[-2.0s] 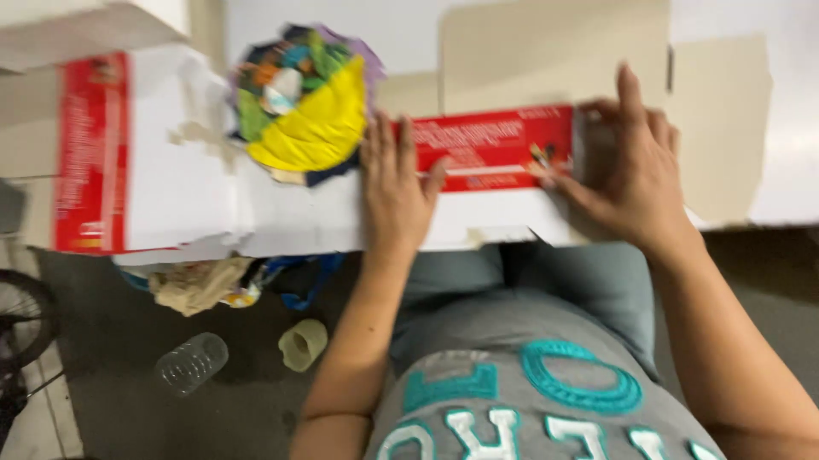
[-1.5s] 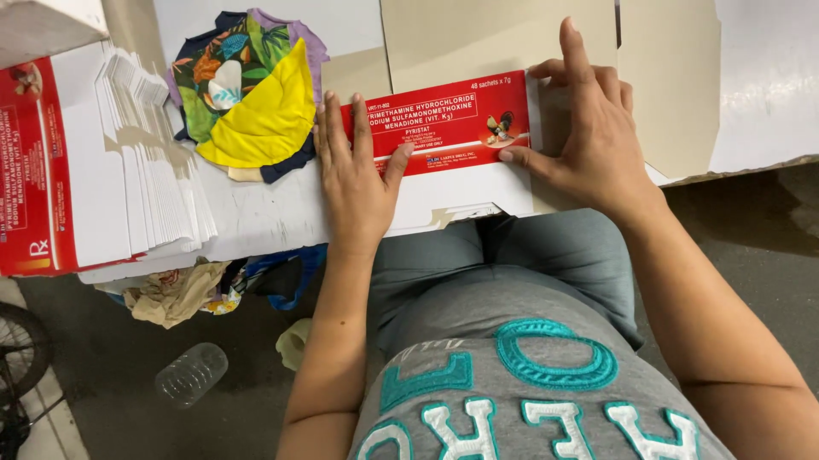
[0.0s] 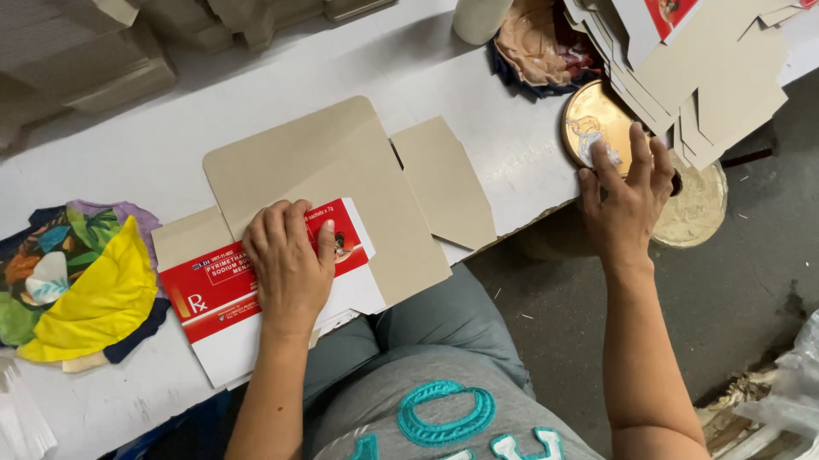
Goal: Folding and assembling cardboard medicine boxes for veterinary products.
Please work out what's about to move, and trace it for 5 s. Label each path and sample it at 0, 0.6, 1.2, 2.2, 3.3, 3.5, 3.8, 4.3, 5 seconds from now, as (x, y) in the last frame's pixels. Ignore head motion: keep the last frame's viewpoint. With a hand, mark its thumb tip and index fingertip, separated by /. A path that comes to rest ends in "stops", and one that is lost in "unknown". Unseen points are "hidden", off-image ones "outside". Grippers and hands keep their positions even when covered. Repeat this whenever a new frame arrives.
right hand: (584, 177)/(597, 154) (589, 181)/(608, 153) (608, 178)/(606, 164) (391, 225)/(375, 192) (405, 268)/(365, 250) (389, 245)/(346, 220) (370, 226)/(331, 203) (407, 275)/(359, 257) (409, 243)/(393, 231)

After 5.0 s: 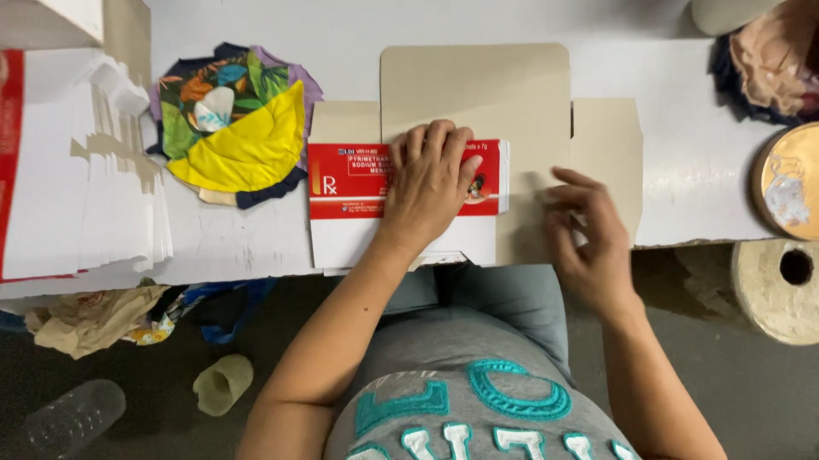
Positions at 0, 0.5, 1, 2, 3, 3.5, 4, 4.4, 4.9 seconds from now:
red and white cardboard medicine box: hidden hidden hidden hidden hidden hidden outside (474, 144) (479, 139)
left hand: (480, 162)/(467, 137) (477, 159)/(467, 139) (476, 161)/(468, 139) (486, 165)/(477, 137) (509, 198)/(503, 124) (519, 225)/(507, 130) (510, 223)/(498, 133) (390, 172)/(366, 116) (363, 135)/(350, 111)
right hand: (556, 216)/(548, 198) (621, 203)/(668, 176) (636, 193)/(684, 169) (516, 179)/(522, 123) (517, 170)/(534, 112) unknown

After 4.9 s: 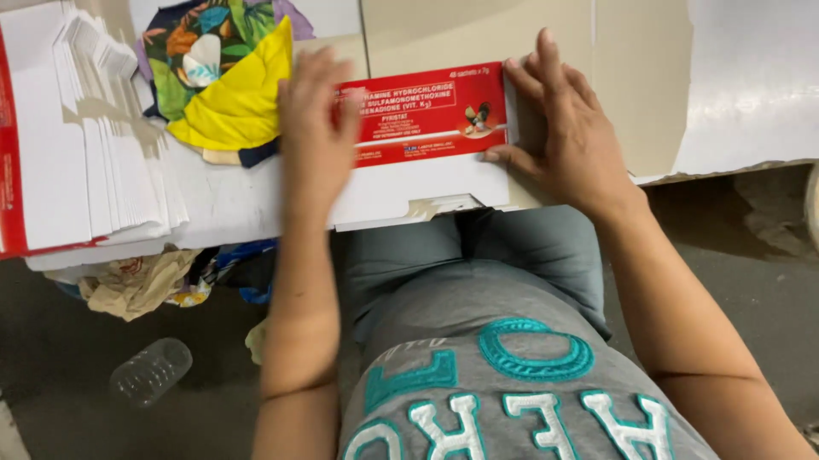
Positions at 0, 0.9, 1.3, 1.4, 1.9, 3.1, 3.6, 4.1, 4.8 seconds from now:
red and white cardboard medicine box: (484, 87) (477, 88) (494, 104) (491, 108) (498, 99) (485, 88) stops
left hand: (354, 92)/(340, 66) (463, 97)/(459, 61) (505, 105)/(487, 85) (504, 105)/(484, 87) (506, 98)/(490, 74) (502, 91)/(489, 68) (501, 91)/(487, 67) (498, 87)/(484, 69) (496, 83)/(482, 68)
right hand: (487, 161)/(554, 37) (487, 172)/(561, 38) outside outside outside (541, 113)/(520, 71) (539, 115)/(519, 78) (551, 184)/(521, 147) (575, 153)/(564, 108)

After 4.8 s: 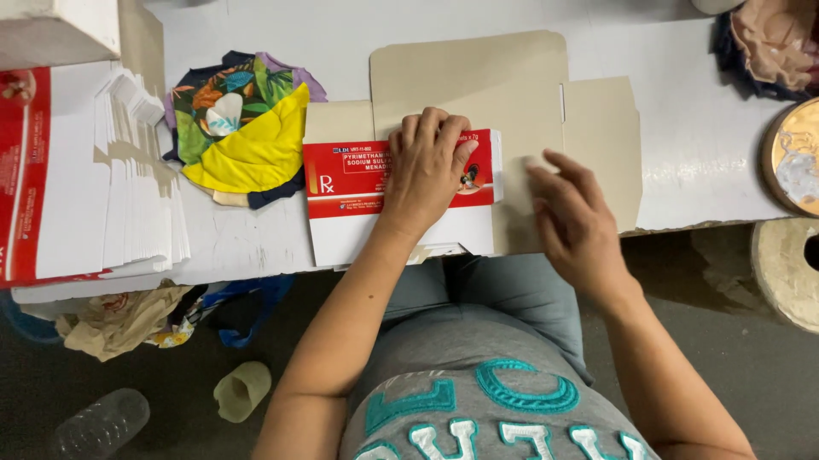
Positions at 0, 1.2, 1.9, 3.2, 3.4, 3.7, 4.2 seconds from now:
red and white cardboard medicine box: (468, 143) (452, 139) (451, 139) (465, 156) (451, 147) hidden hidden
left hand: (476, 144)/(464, 130) (483, 156)/(468, 124) (484, 154)/(463, 122) (518, 222)/(501, 123) (511, 218)/(492, 119) (449, 182)/(422, 111) (361, 143)/(352, 117)
right hand: (546, 205)/(535, 167) (473, 214)/(518, 109) (463, 223)/(509, 112) unknown

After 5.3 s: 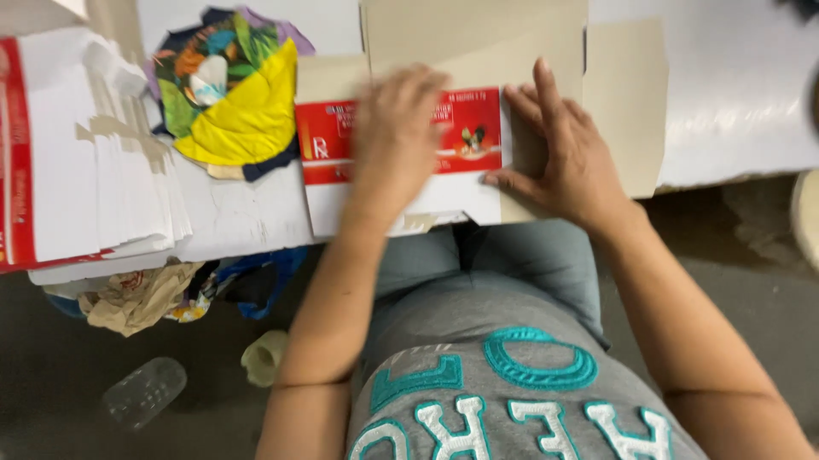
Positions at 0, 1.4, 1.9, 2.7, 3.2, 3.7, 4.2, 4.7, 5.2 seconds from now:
red and white cardboard medicine box: (476, 102) (474, 109) (476, 108) (465, 105) (460, 106) (460, 101) (462, 99) stops
left hand: (447, 126)/(441, 77) (485, 110)/(471, 93) (482, 106)/(470, 90) (479, 106)/(466, 91) (488, 107)/(464, 88) (486, 104)/(462, 85) (487, 100)/(461, 84) (486, 99)/(461, 83) (483, 103)/(492, 68)
right hand: (487, 187)/(550, 64) (494, 224)/(507, 163) (508, 224)/(516, 173) (530, 140)/(534, 80) (486, 157)/(534, 65) (475, 182)/(539, 62) (472, 178)/(540, 58) (472, 177)/(542, 58) (481, 179)/(545, 56)

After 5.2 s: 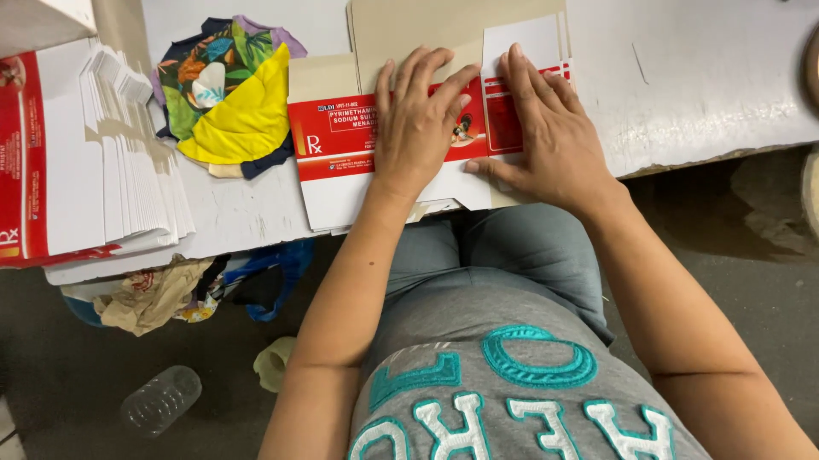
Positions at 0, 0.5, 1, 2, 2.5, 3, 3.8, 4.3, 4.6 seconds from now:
red and white cardboard medicine box: (448, 95) (448, 100) (446, 103) (452, 109) (456, 118) (452, 118) hidden hidden hidden
red and white cardboard medicine box: hidden hidden hidden hidden hidden outside (456, 98) (465, 99) (469, 97)
left hand: (467, 102)/(474, 67) (502, 172)/(483, 107) (476, 143)/(470, 85) (498, 159)/(493, 93) (511, 187)/(487, 93) (508, 183)/(483, 87) (294, 116)/(288, 83) (404, 149)/(361, 98) (408, 149)/(363, 95)
right hand: (469, 177)/(524, 52) (515, 120)/(527, 49) (465, 188)/(527, 53) (510, 133)/(529, 60) (522, 66)/outside outside (481, 156)/(499, 75) (476, 191)/(527, 66) (477, 193)/(530, 67)

